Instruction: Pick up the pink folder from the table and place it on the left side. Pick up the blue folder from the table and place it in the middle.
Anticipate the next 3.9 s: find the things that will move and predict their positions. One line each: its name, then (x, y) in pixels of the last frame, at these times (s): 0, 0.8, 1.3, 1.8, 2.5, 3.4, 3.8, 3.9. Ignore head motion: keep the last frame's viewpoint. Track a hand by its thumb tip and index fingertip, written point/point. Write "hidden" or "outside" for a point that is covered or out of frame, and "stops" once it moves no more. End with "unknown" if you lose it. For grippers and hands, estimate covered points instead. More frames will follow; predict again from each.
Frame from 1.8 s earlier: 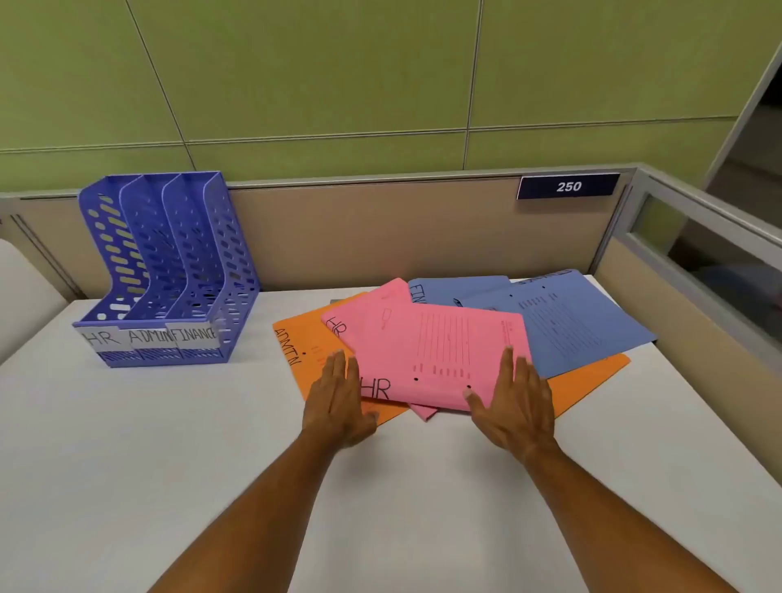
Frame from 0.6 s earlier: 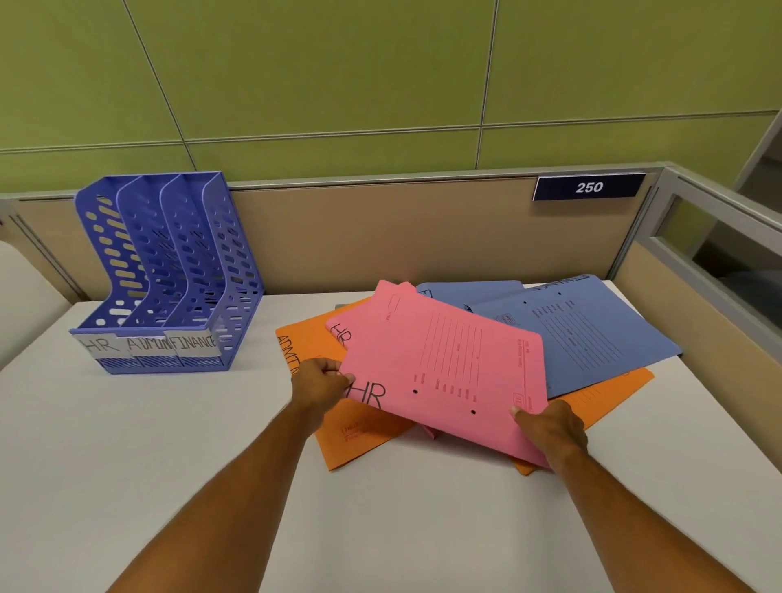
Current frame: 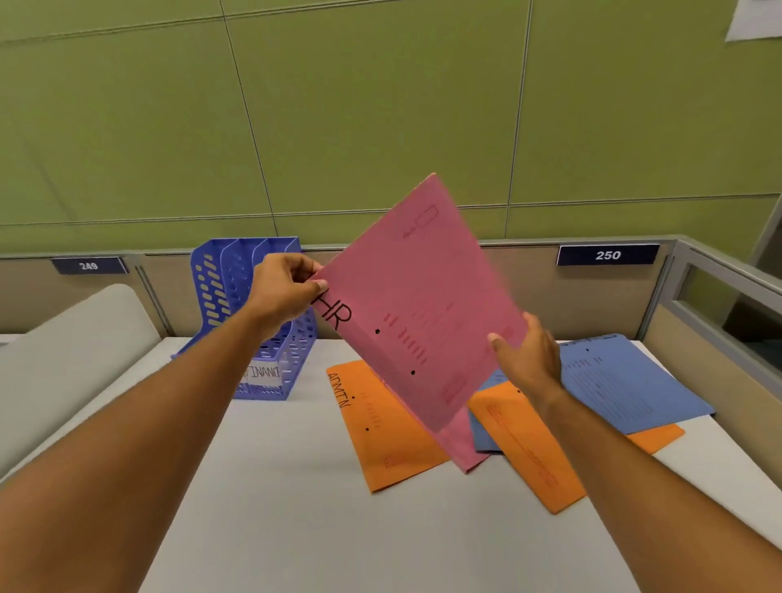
pink HR folder: (423, 303) (237, 423) (122, 520) (42, 592) outside outside stops
left hand: (323, 284)/(323, 277) (131, 308)/(119, 293) (31, 505)/(43, 488) outside outside (87, 539)/(78, 475) (203, 511)/(187, 448) (233, 504)/(215, 443)
right hand: (491, 334)/(528, 314) (339, 382)/(330, 379) (225, 485)/(224, 485) (150, 555)/(149, 557) (107, 557)/(118, 561) (123, 548)/(192, 481) (248, 509)/(305, 452) (276, 502)/(332, 448)

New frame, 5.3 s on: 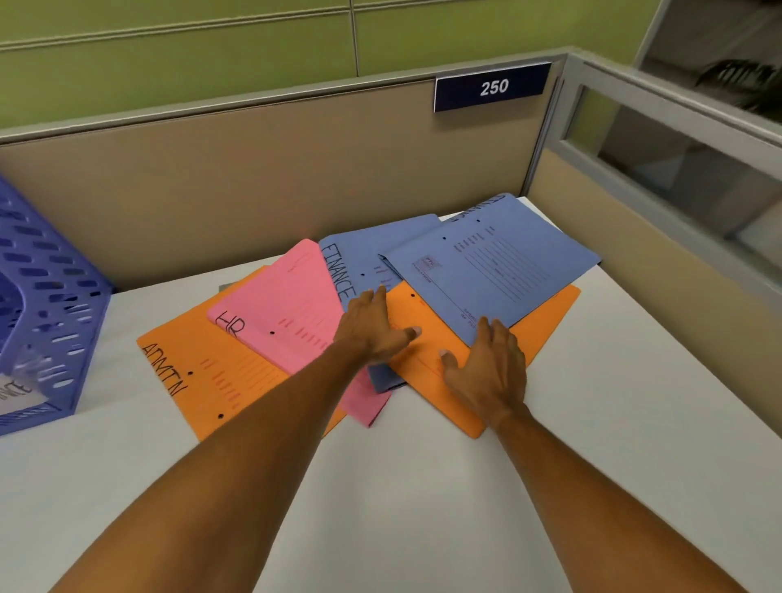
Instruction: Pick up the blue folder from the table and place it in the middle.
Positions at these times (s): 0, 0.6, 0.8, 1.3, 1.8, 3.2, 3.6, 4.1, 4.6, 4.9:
blue FINANCE folder: (491, 262) (491, 262) (492, 255) (462, 262) (412, 334) outside outside outside outside outside
left hand: (417, 323)/(378, 283) (402, 261)/(392, 263) (403, 257)/(397, 258) (369, 266)/(365, 267) (297, 387)/(299, 374) outside outside outside outside outside/(196, 536)
right hand: (446, 350)/(488, 315) (456, 353)/(483, 338) (457, 354)/(484, 334) (521, 321)/(538, 312) (497, 356)/(498, 344) outside outside outside outside/(375, 567) outside/(437, 503)

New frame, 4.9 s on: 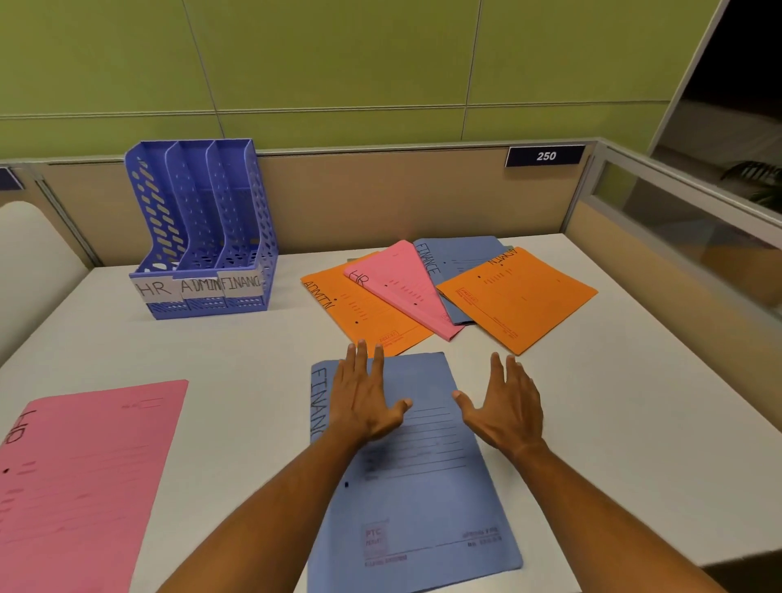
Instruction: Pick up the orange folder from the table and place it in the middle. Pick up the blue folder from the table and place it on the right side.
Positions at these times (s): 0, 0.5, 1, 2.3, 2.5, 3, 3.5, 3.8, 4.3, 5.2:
orange ADMIN folder: (517, 296) (517, 296) (517, 296) (459, 310) (413, 335) (280, 432) (225, 481) (250, 476) (261, 471) (240, 464)
left hand: (410, 393)/(375, 340) (484, 352)/(452, 319) (491, 314)/(470, 306) (387, 318)/(390, 312) (323, 327)/(339, 336) (186, 429)/(185, 432) (126, 482)/(119, 490) (151, 481)/(145, 479) (157, 470)/(156, 477) (362, 372)/(321, 327)
right hand: (455, 389)/(499, 350) (492, 356)/(525, 326) (499, 349)/(526, 322) (510, 310)/(512, 303) (471, 323)/(470, 317) (341, 395)/(333, 400) (298, 440)/(301, 435) (319, 438)/(319, 428) (313, 423)/(320, 420) (379, 370)/(408, 321)

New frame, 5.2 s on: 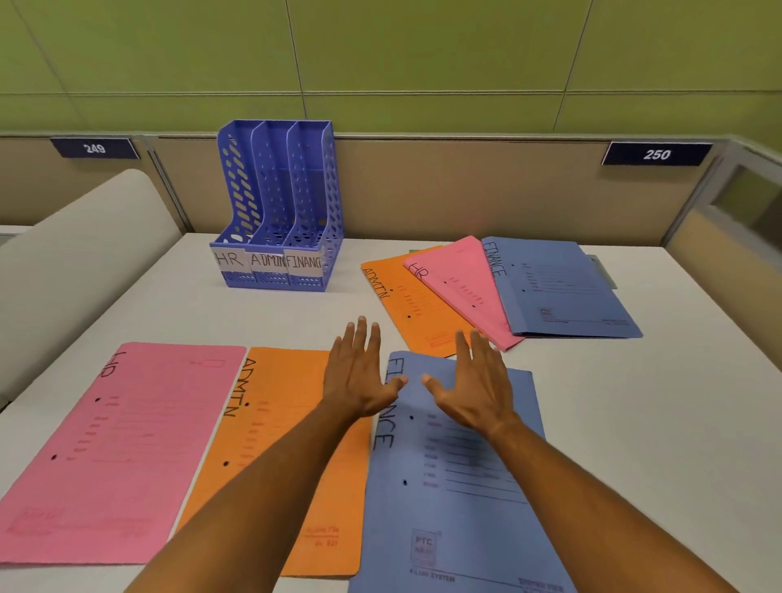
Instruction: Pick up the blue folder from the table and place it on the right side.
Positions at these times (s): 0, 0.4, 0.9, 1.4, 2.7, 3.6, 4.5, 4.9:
blue FINANCE folder: (555, 284) (555, 284) (555, 284) (557, 286) (522, 262) (463, 399) (465, 455) (464, 457)
left hand: (406, 371)/(371, 318) (487, 357)/(454, 310) (528, 340)/(499, 313) (513, 300)/(497, 295) (448, 291)/(452, 292) (377, 411)/(373, 419) (375, 468)/(368, 464) (395, 442)/(372, 401)
right hand: (423, 372)/(463, 326) (502, 356)/(534, 317) (537, 342)/(563, 314) (544, 339)/(563, 318) (614, 296)/(606, 298) (557, 434)/(551, 430) (558, 496)/(566, 502) (540, 457)/(553, 469)

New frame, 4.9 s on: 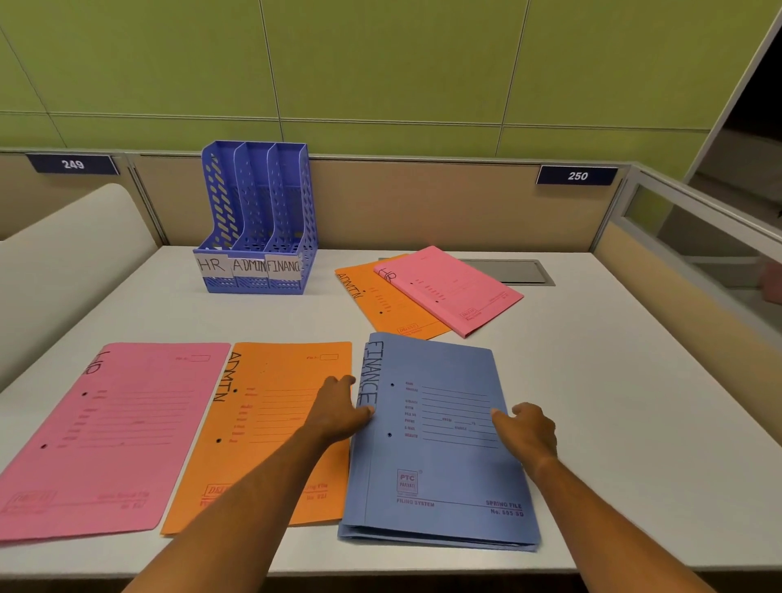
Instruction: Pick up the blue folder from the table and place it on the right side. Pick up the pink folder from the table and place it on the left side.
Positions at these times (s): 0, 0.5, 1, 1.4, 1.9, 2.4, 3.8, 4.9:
blue FINANCE folder: (435, 429) (436, 403) stops
pink HR folder: (448, 289) (448, 289) (448, 289) (448, 289) (451, 289) (454, 272) (315, 275) (137, 431)
left hand: (375, 407)/(353, 377) (416, 374)/(389, 328) (447, 340)/(417, 305) (454, 315)/(429, 301) (429, 297)/(418, 301) (432, 285)/(431, 287) (231, 273)/(228, 272) (29, 445)/(21, 447)
right hand: (495, 410)/(506, 420) (462, 370)/(494, 335) (466, 340)/(489, 308) (465, 332)/(479, 309) (470, 320)/(476, 316) (481, 312)/(482, 306) (369, 276)/(365, 273) (200, 392)/(198, 389)

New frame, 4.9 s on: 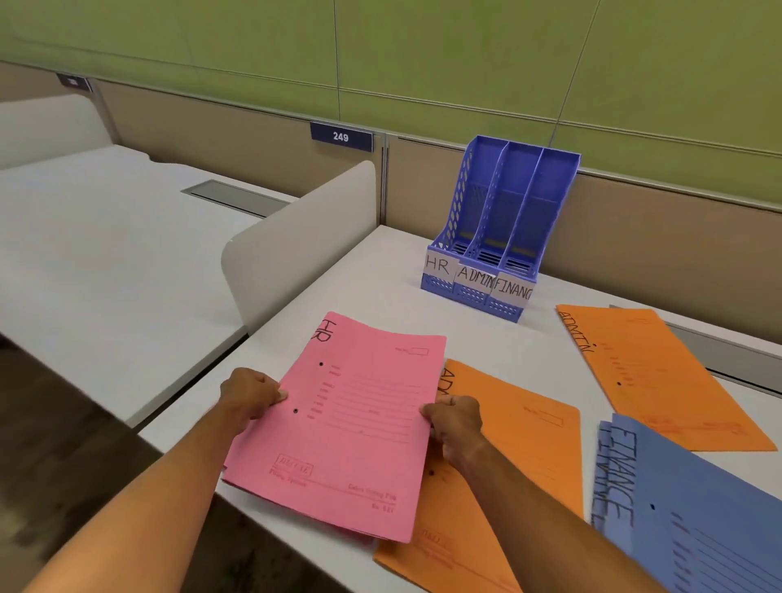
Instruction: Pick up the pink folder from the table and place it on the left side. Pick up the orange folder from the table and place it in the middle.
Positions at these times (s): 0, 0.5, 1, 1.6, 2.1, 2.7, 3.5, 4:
pink HR folder: (352, 416) (345, 415) (349, 416) (339, 400) stops
orange ADMIN folder: (654, 373) (654, 373) (654, 373) (654, 373) (654, 373) (654, 373) (681, 363) (749, 321)
left hand: (282, 398)/(277, 398) (278, 389)/(276, 389) (300, 372)/(284, 366) (425, 384)/(393, 336) (555, 409)/(513, 351) (652, 417)/(599, 372) (627, 366)/(627, 363) (676, 323)/(673, 325)
right hand: (425, 411)/(429, 411) (412, 415)/(414, 410) (419, 394)/(419, 402) (462, 397)/(499, 365) (585, 412)/(626, 377) (680, 423)/(717, 400) (702, 425)/(719, 424) (747, 406)/(764, 398)

